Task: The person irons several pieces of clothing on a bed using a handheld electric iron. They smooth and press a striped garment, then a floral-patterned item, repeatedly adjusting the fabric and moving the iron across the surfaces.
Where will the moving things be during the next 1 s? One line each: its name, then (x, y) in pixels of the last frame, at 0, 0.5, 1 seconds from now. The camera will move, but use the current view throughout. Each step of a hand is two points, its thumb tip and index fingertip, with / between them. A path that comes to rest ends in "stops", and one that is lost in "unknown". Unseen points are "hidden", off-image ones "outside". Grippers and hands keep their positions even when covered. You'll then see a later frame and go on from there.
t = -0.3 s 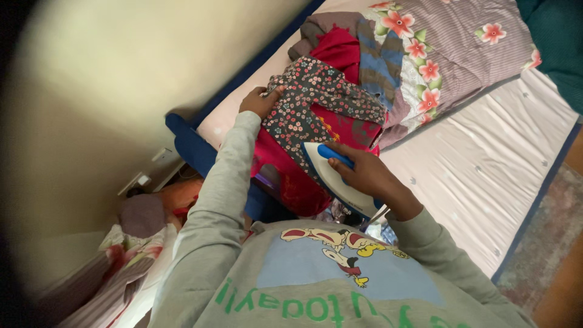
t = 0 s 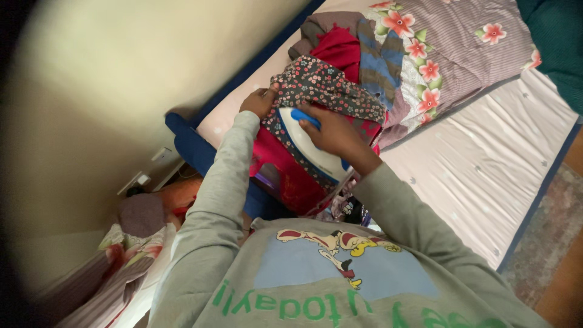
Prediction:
blue and white iron: (312, 144) (315, 139) (308, 127)
left hand: (277, 85)/(263, 91) (261, 68)/(242, 54) (259, 60)/(223, 45)
right hand: (303, 125)/(303, 108) (302, 117)/(303, 98) (293, 104)/(293, 87)

